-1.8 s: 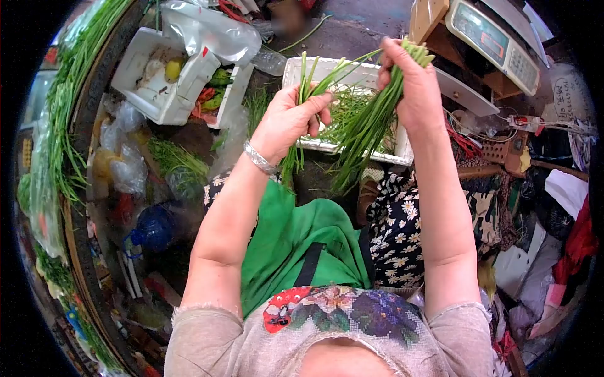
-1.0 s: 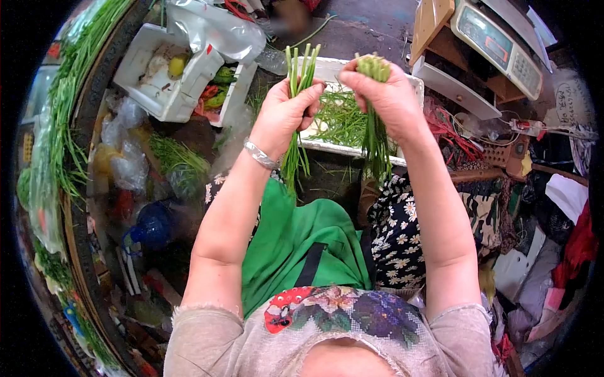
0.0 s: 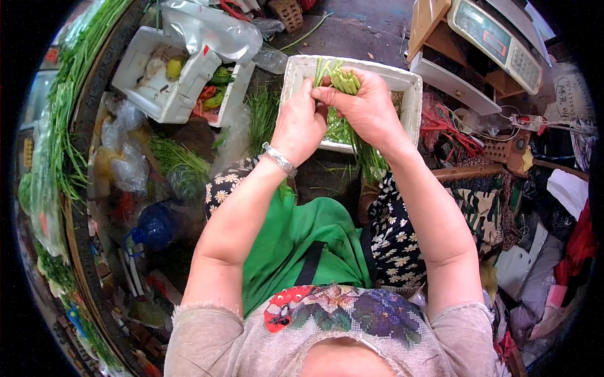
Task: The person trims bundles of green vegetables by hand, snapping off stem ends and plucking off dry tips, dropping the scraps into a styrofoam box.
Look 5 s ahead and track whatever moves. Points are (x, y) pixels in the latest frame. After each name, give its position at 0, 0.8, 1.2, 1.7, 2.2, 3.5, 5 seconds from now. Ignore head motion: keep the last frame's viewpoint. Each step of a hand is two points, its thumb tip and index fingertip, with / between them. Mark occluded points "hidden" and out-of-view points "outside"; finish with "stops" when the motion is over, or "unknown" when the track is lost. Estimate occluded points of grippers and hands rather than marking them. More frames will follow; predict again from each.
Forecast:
thick bunch of garlic chives: (361, 130) (367, 114) (373, 107) (392, 94) (377, 89) (372, 110) (375, 101)
thin bunch of garlic chives: (310, 108) (301, 112) (301, 111) (254, 105) (294, 104) (304, 111) (279, 96)
left hand: (322, 101)/(320, 85) (325, 89)/(326, 88) (325, 90)/(330, 88) (261, 66)/(268, 69) (301, 73)/(313, 70) (326, 84)/(335, 86) (293, 73)/(304, 75)
right hand: (318, 93)/(322, 89) (355, 61)/(354, 61) (372, 47)/(367, 50) (442, 35)/(433, 35) (399, 33)/(390, 39) (350, 63)/(353, 66) (405, 33)/(398, 40)

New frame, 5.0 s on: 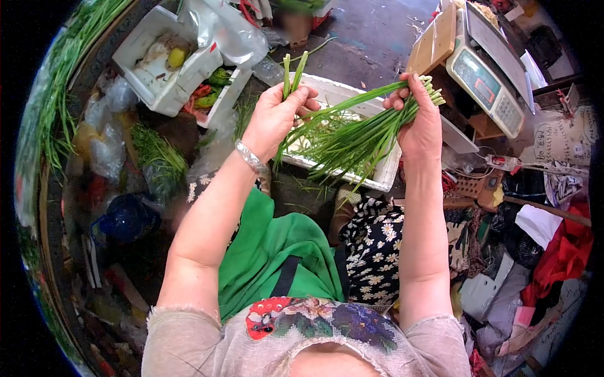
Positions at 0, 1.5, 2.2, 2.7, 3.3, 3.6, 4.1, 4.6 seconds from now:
thick bunch of garlic chives: (376, 130) (363, 136) (386, 129) (373, 133) (375, 133) (378, 129) (363, 140) (378, 131)
thin bunch of garlic chives: (287, 108) (309, 115) (258, 94) (312, 117) (301, 116) (286, 118) (314, 127) (289, 115)
left hand: (306, 90)/(315, 94) (332, 106)/(333, 103) (281, 69)/(281, 65) (342, 112)/(338, 104) (320, 96)/(322, 98) (321, 94)/(314, 82) (345, 121)/(348, 114) (309, 89)/(317, 97)
right hand: (415, 76)/(407, 80) (358, 93)/(354, 96) (424, 77)/(420, 81) (398, 77)/(394, 84) (399, 77)/(392, 85) (393, 79)/(385, 85) (357, 92)/(356, 95) (413, 77)/(402, 79)

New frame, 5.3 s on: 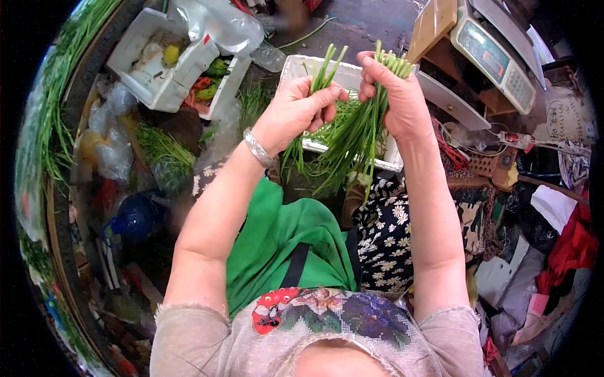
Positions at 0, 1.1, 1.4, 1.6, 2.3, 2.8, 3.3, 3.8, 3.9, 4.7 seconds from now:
thick bunch of garlic chives: (371, 118) (370, 115) (378, 111) (373, 117) (379, 112) (374, 112) (367, 117) (360, 121) (361, 123) (361, 127)
thin bunch of garlic chives: (308, 106) (306, 103) (286, 98) (300, 103) (280, 89) (290, 101) (298, 104) (311, 87) (312, 90) (282, 81)
left hand: (338, 89)/(344, 99) (338, 98)/(338, 96) (317, 80)/(320, 84) (325, 84)/(331, 95) (296, 64)/(310, 73) (323, 86)/(327, 83) (336, 99)/(338, 95) (342, 92)/(338, 85) (338, 91)/(335, 86) (310, 71)/(308, 56)
right hand: (367, 61)/(363, 59) (381, 53)/(381, 60) (409, 48)/(400, 51) (375, 58)/(374, 60) (398, 51)/(393, 55) (385, 53)/(378, 58) (374, 57)/(370, 63) (353, 64)/(358, 71) (353, 67)/(356, 72) (351, 68)/(349, 71)

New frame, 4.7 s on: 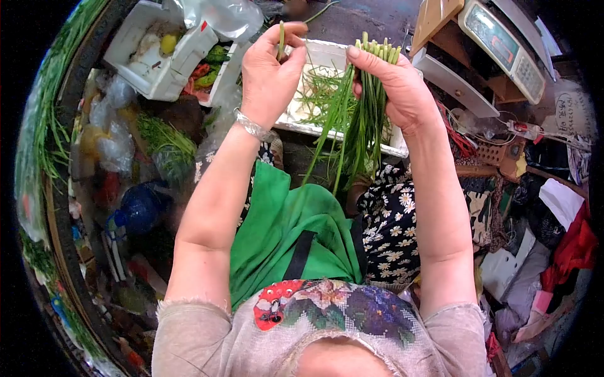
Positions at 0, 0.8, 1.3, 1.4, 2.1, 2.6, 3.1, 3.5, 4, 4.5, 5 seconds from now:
thin bunch of garlic chives: (280, 61) (293, 83) (326, 84) hidden hidden hidden hidden hidden hidden hidden hidden
left hand: (310, 50)/(307, 35) (328, 68)/(334, 67) (343, 93)/(349, 85) (339, 78)/(338, 54) (356, 95)/(356, 88) (357, 99)/(358, 91) (344, 85)/(347, 80) (341, 79)/(345, 77) (340, 79)/(346, 80) (343, 77)/(341, 82) (346, 80)/(337, 80)
right hand: (353, 46)/(352, 50) (385, 33)/(378, 39) (351, 49)/(352, 55) (381, 34)/(381, 39) (407, 29)/(398, 34) (401, 29)/(391, 33) (396, 29)/(389, 34) (388, 32)/(385, 36) (386, 32)/(384, 37) (383, 33)/(381, 38) (379, 34)/(375, 40)

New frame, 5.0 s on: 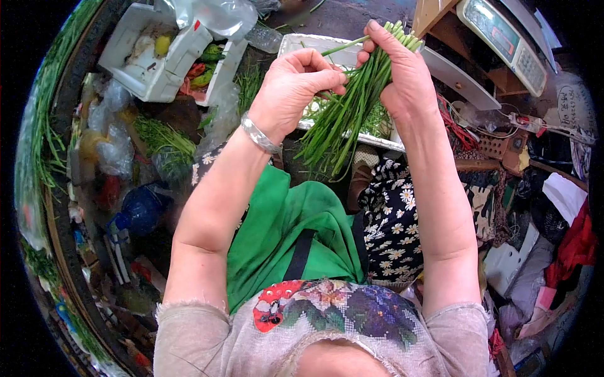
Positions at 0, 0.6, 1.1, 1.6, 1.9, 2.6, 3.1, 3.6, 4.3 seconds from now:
thick bunch of garlic chives: (359, 97) (361, 95) (381, 86) (379, 88) (384, 87) (394, 82) (391, 82) (386, 84) (380, 87)
left hand: (342, 74)/(332, 75) (330, 70)/(322, 70) (283, 37)/(275, 39) (321, 58)/(320, 45) (339, 68)/(342, 63) (303, 54)/(304, 54) (355, 91)/(352, 75) (351, 87)/(352, 84) (357, 79)/(361, 70)
right hand: (374, 26)/(370, 32) (378, 24)/(377, 34) (422, 17)/(416, 21) (417, 18)/(415, 23) (424, 17)/(420, 23) (448, 21)/(441, 25) (441, 20)/(433, 24) unknown

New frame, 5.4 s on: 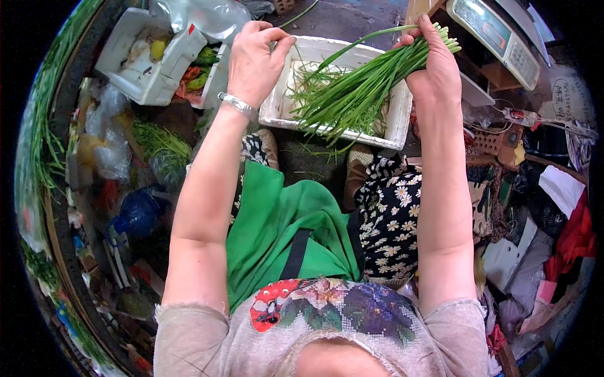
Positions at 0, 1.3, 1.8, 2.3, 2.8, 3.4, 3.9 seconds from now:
thick bunch of garlic chives: (376, 80) (378, 77) (366, 83) (364, 85) (360, 85) (393, 44) (334, 48)
left hand: (290, 38)/(283, 32) (354, 89)/(350, 88) (324, 55)/(320, 57) (344, 77)/(344, 68) (343, 68)/(341, 66) (319, 52)/(346, 89) (275, 49)/(347, 86)
right hand: (423, 19)/(418, 25) (410, 17)/(407, 23) (386, 19)/(387, 26) (379, 21)/(379, 29) (374, 22)/(373, 34) (366, 27)/(367, 23) (271, 155)/(250, 124)

